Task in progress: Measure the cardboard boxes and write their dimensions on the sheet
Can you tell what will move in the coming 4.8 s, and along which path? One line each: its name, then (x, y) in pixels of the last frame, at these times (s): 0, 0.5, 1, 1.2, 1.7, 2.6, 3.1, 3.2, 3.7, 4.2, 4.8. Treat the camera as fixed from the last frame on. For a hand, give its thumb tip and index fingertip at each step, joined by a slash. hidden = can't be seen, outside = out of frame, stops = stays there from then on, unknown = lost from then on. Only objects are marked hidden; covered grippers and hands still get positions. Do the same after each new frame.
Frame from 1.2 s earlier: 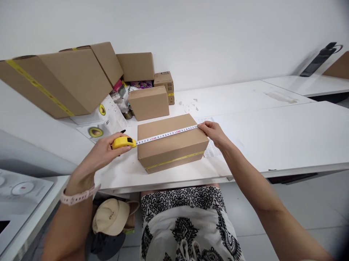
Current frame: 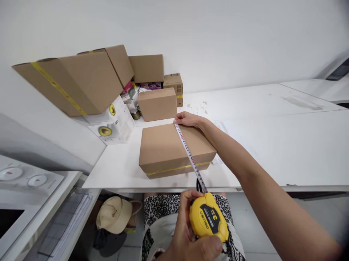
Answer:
cardboard box with yellow tape: (176, 150) (176, 150) (176, 150) (176, 150) (176, 150) (171, 150) (165, 155) stops
yellow tape measure: (208, 218) (203, 216) (197, 215) (198, 215) (198, 217) (134, 188) (147, 230) (175, 243) (210, 241) (221, 245) (224, 247)
left hand: (220, 247)/(202, 201) (204, 230)/(195, 184) (215, 244)/(202, 192) (213, 240)/(204, 195) (209, 239)/(201, 195) (130, 194)/(139, 170) outside/(162, 189) (172, 249)/(184, 207) outside/(207, 209) outside/(219, 215) outside/(222, 211)
right hand: (175, 123)/(179, 121) (175, 125)/(180, 121) (174, 123)/(179, 119) (174, 124)/(179, 120) (174, 124)/(179, 122) (208, 157)/(203, 145) (203, 129)/(201, 123) (203, 121)/(198, 117) (168, 122)/(165, 126) (167, 127)/(168, 128) (167, 127)/(169, 128)

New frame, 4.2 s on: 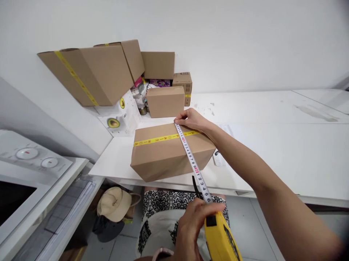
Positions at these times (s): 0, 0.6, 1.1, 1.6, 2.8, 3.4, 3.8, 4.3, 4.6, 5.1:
cardboard box with yellow tape: (171, 152) (171, 152) (171, 152) (170, 149) (179, 144) (186, 153) (187, 151) (187, 150) (187, 150) (175, 133)
yellow tape measure: (221, 236) (224, 239) (222, 239) hidden (135, 158) (133, 202) (137, 191) (139, 189) (139, 193) (153, 229)
right hand: (175, 123)/(176, 125) (175, 123)/(176, 124) (178, 110)/(178, 110) (215, 147)/(209, 145) (208, 139)/(211, 131) (216, 181)/(233, 169) (214, 176)/(229, 167) (214, 174)/(228, 166) (212, 182)/(228, 175) (216, 158)/(218, 148)

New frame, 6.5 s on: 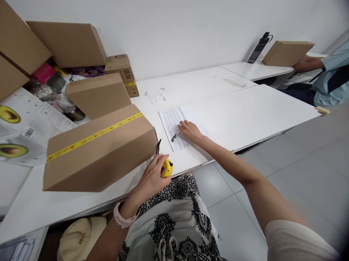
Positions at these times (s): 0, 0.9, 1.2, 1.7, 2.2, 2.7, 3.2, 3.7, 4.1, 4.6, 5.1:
yellow tape measure: (166, 168) (145, 146) stops
printed paper sheet: (182, 127) (182, 127) (185, 141) (183, 166) (186, 164) stops
black and clear pen: (177, 133) (198, 123) (199, 137) (211, 152) (194, 118) (195, 117) (193, 114) stops
left hand: (166, 174)/(170, 156) (180, 150)/(177, 138) (186, 175)/(182, 157) (185, 146)/(181, 133) (184, 143)/(181, 134) (171, 130)/(175, 123) (175, 127)/(176, 127) stops
right hand: (184, 129)/(180, 129) (198, 123)/(194, 120) (199, 136)/(194, 133) (203, 149)/(202, 150) (178, 118)/(181, 122) (180, 121)/(183, 122) (181, 122)/(184, 123) stops

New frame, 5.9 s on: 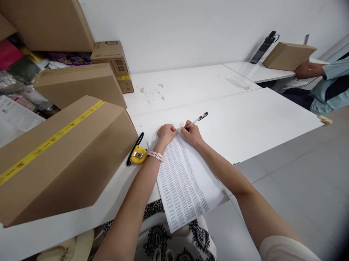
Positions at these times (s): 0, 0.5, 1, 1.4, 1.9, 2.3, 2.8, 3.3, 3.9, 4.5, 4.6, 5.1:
printed paper sheet: (187, 179) (187, 179) (187, 179) (187, 179) (187, 179) (187, 179) (187, 179) (187, 179) (187, 179) (187, 179) (187, 179) (182, 167)
black and clear pen: (195, 121) (195, 121) (196, 121) (196, 121) (196, 121) (196, 121) (197, 121) (198, 120) (197, 120) (210, 124) (206, 127) (192, 133)
left hand: (176, 133)/(176, 133) (176, 133)/(176, 133) (177, 134)/(177, 134) (177, 134)/(177, 134) (177, 134)/(177, 134) (177, 134)/(177, 134) (177, 134)/(177, 134) (177, 134)/(177, 134) (177, 134)/(177, 134) (176, 135)/(177, 134) (177, 134)/(177, 134) (176, 124)/(177, 122)
right hand: (182, 130)/(186, 130) (183, 129)/(186, 130) (183, 129)/(187, 130) (183, 129)/(187, 130) (184, 129)/(187, 130) (184, 129)/(187, 130) (184, 129)/(187, 130) (184, 129)/(188, 129) (184, 129)/(188, 130) (196, 117)/(195, 118) (193, 120)/(194, 120) (182, 133)/(187, 127)

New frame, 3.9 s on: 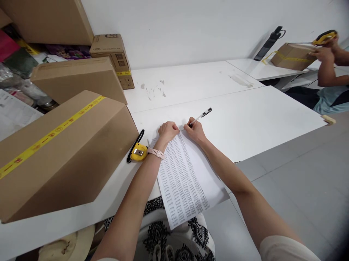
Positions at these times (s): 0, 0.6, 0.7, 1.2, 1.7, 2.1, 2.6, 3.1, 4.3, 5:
cardboard box with yellow tape: (65, 155) (65, 155) (65, 155) (65, 155) (65, 155) (61, 162) (46, 170) (46, 170) (46, 170) (68, 165)
yellow tape measure: (139, 152) (139, 152) (139, 152) (139, 152) (139, 152) (138, 152) (134, 195) (130, 212) (93, 243) (13, 260)
printed paper sheet: (187, 177) (187, 177) (187, 177) (182, 165) (181, 158) (168, 193) stops
black and clear pen: (199, 117) (212, 122) (208, 124) (196, 131) (186, 134) stops
left hand: (178, 132)/(178, 132) (177, 132)/(178, 132) (177, 132)/(178, 132) (177, 121)/(178, 120) (29, 216)/outside (72, 208)/outside (109, 236)/(118, 201) (139, 227)/(120, 201) (94, 258)/(82, 227) outside
right hand: (185, 127)/(189, 127) (198, 114)/(197, 115) (195, 118)/(196, 118) (183, 131)/(189, 125) (194, 122)/(185, 116) (137, 160)/(137, 145) (130, 234)/(128, 175) (142, 242)/(131, 208) (117, 225)/(135, 208) (120, 138)/(125, 131)

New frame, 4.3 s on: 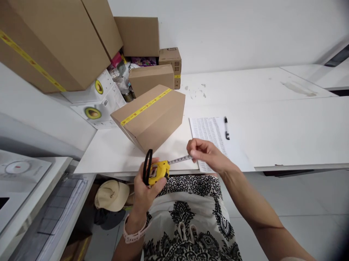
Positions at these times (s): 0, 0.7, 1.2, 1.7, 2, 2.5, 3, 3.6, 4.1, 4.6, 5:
cardboard box with yellow tape: (150, 117) (150, 124) (161, 130) stops
yellow tape measure: (158, 172) (129, 160) (134, 132) (135, 133) (112, 128) (105, 126) stops
left hand: (164, 175)/(156, 159) (125, 157)/(126, 143) (130, 124)/(134, 112) (133, 124)/(139, 116) (116, 119)/(120, 121) (110, 118)/(111, 122) (110, 117)/(114, 124) (111, 117)/(115, 124) stops
right hand: (189, 152)/(193, 154) (183, 113)/(182, 112) (187, 109)/(186, 110) (184, 100)/(192, 115) (201, 99)/(205, 106) (190, 107)/(196, 116) (185, 109)/(193, 119) stops

